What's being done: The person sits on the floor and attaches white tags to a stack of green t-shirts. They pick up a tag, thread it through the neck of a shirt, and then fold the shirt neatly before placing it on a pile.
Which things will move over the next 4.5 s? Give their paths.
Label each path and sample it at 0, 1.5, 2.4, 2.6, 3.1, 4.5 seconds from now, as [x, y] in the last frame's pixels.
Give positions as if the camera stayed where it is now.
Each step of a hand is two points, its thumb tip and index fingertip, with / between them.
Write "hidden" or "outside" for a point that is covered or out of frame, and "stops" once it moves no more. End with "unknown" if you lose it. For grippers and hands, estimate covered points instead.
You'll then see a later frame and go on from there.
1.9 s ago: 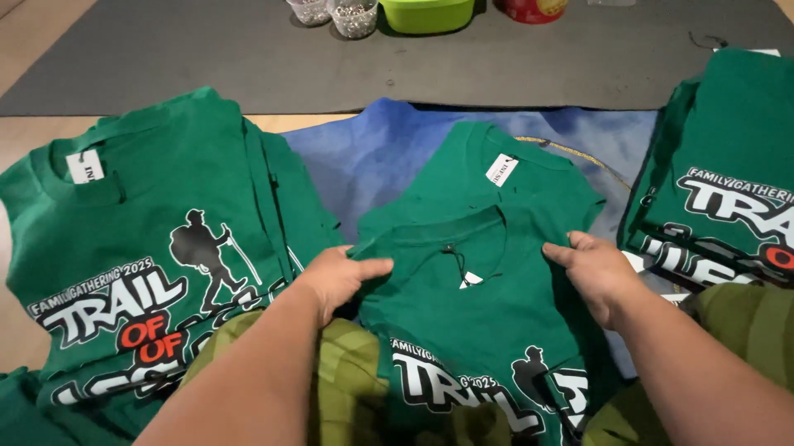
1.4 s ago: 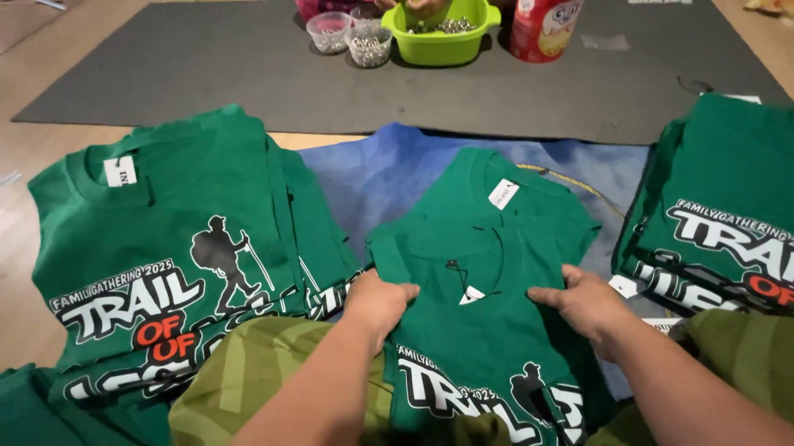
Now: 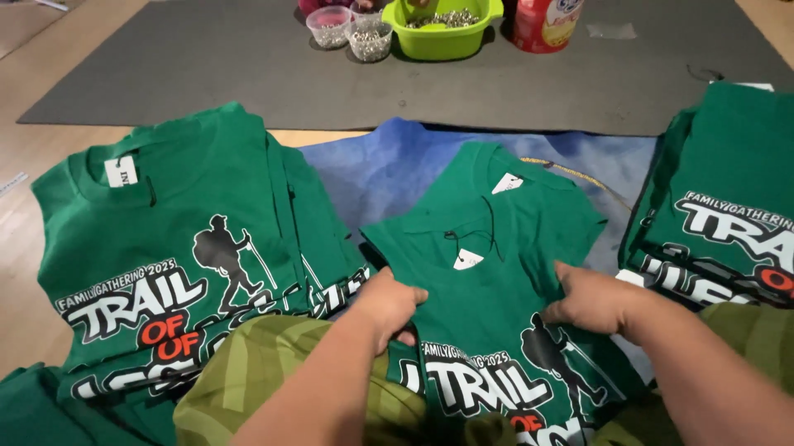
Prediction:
green printed t-shirt with white tag: [494, 322] [91, 404] stops
left hand: [430, 294]/[413, 283] outside [439, 323]/[428, 290] [442, 317]/[430, 290] [446, 319]/[432, 300] [445, 325]/[428, 319]
right hand: [542, 319]/[550, 296] [142, 442]/[118, 401] [500, 306]/[493, 288] [511, 311]/[507, 294] [515, 308]/[512, 292] [525, 313]/[528, 279]

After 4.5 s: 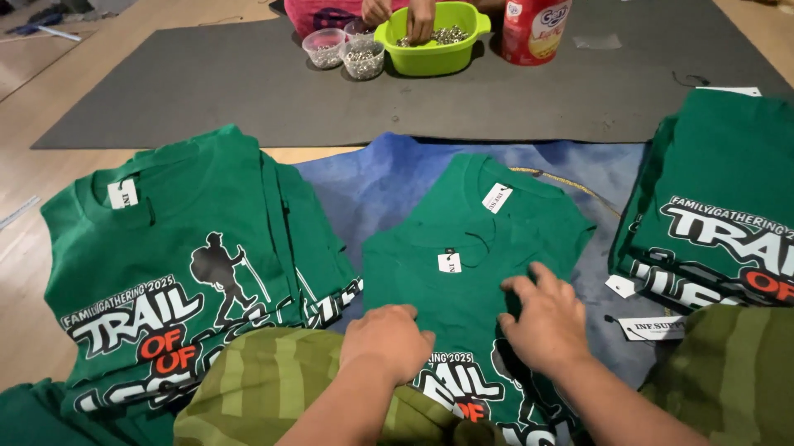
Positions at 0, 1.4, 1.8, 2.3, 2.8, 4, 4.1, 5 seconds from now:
left hand: [421, 335]/[406, 330] [453, 311]/[435, 304] [423, 301]/[416, 287] [456, 266]/[434, 252] [456, 264]/[443, 256] [455, 260]/[450, 258] [459, 260]/[452, 258] [445, 254]/[437, 253]
right hand: [506, 321]/[509, 286] [473, 274]/[469, 257] [495, 262]/[492, 249] [503, 237]/[508, 223] [471, 277]/[473, 259] [475, 257]/[476, 260] stops

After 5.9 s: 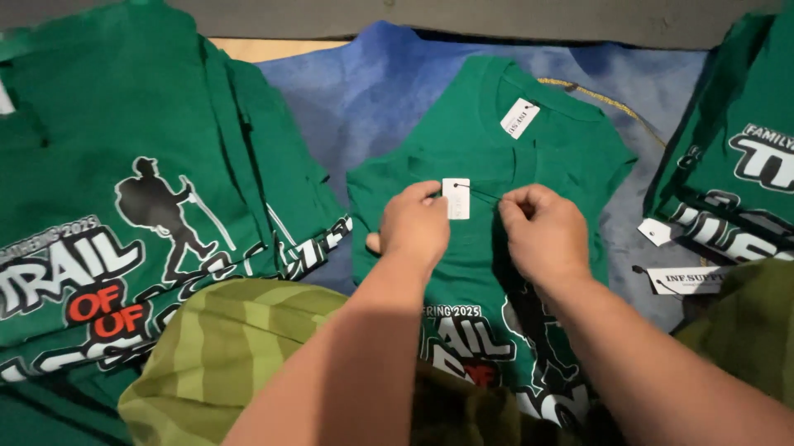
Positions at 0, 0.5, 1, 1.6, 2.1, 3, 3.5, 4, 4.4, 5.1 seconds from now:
green printed t-shirt with white tag: [478, 287] [478, 287] [478, 287] [478, 287] [478, 287] [481, 293] [488, 298] [495, 299] [492, 294] [497, 286]
left hand: [443, 203]/[441, 190] [432, 234]/[442, 228] [448, 225]/[447, 218] [408, 235]/[378, 197] [405, 237]/[380, 201] [414, 246]/[411, 192] [455, 242]/[478, 216] [466, 264]/[466, 208] [407, 262]/[384, 205] [368, 267]/[368, 206]
right hand: [508, 210]/[503, 208] [487, 209]/[482, 191] [468, 246]/[450, 195] [536, 223]/[510, 192] [526, 221]/[545, 155] [505, 235]/[517, 199] [505, 270]/[500, 254] [532, 275]/[528, 261] [564, 223]/[550, 199] [564, 241]/[553, 213]

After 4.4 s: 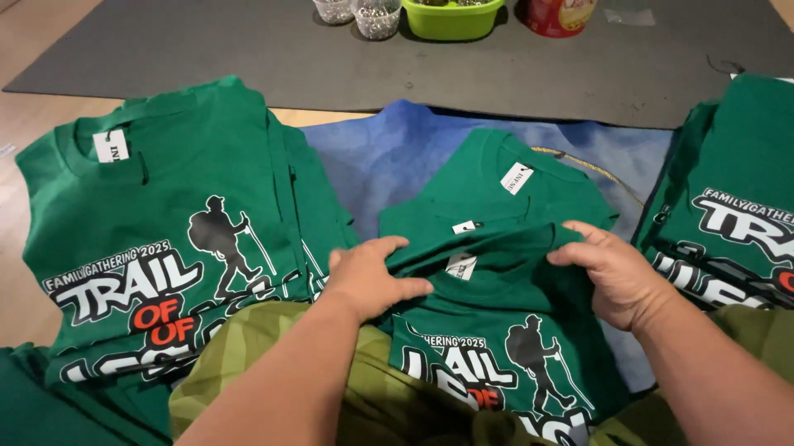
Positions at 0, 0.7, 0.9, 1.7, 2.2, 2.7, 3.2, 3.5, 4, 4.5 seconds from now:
green printed t-shirt with white tag: [496, 325] [500, 319] [498, 321] [492, 323] [448, 313] [226, 380] outside outside outside [51, 413]
left hand: [421, 293]/[401, 244] [385, 299]/[385, 246] [386, 266]/[388, 250] [416, 302]/[419, 285] [361, 257]/[369, 238] [53, 388]/[81, 350] outside outside outside outside
right hand: [557, 261]/[543, 240] [557, 277]/[548, 253] [565, 280]/[554, 262] [540, 309]/[527, 301] [503, 288]/[489, 285] [263, 329]/[246, 301] outside outside/[50, 421] outside outside/[92, 440]

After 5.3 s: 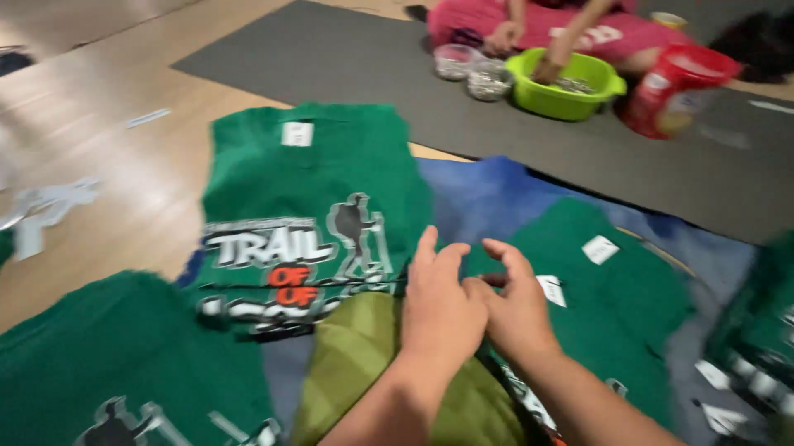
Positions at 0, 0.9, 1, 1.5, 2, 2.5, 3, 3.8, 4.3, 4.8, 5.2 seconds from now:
green printed t-shirt with white tag: [583, 353] [570, 355] [571, 357] [595, 339] [601, 353] [597, 376] [574, 378] [574, 395] stops
left hand: [467, 288]/[464, 252] [498, 337]/[488, 337] [504, 338]/[489, 333] [541, 287]/[519, 261] [519, 273]/[500, 252] [522, 293]/[505, 241] [512, 339]/[517, 304] [531, 399]/[547, 343] [556, 385]/[552, 350] [555, 392]/[549, 351] [551, 393]/[547, 353]
right hand: [471, 286]/[485, 245] [634, 356]/[663, 330] [636, 354]/[672, 328] [650, 313]/[676, 302] [662, 317]/[661, 289] [658, 341]/[646, 314] [631, 387]/[624, 343] [561, 358]/[547, 328] [577, 346]/[574, 326] [564, 347]/[565, 346] [558, 341]/[559, 354]

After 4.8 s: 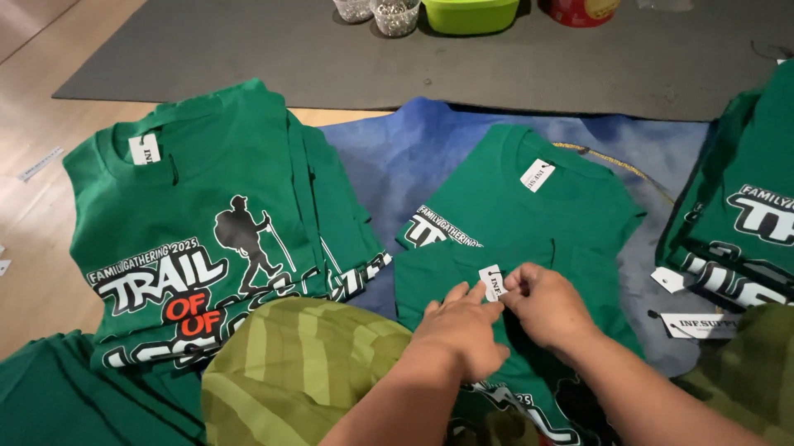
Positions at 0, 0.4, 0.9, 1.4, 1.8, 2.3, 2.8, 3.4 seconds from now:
green printed t-shirt with white tag: [515, 349] [515, 349] [515, 349] [516, 349] [519, 350] [523, 333] [508, 338] [422, 325]
left hand: [496, 352]/[493, 308] [493, 354]/[491, 311] [495, 354]/[490, 310] [444, 293]/[408, 274] [429, 296]/[415, 288] [435, 272]/[424, 266] [453, 290]/[452, 288] [358, 263]/[368, 242]
right hand: [510, 299]/[511, 298] [503, 295]/[511, 306] [511, 297]/[510, 290] [552, 291]/[555, 254] [552, 297]/[580, 237] [576, 278]/[619, 237] [559, 322]/[558, 284] [493, 278]/[475, 269]

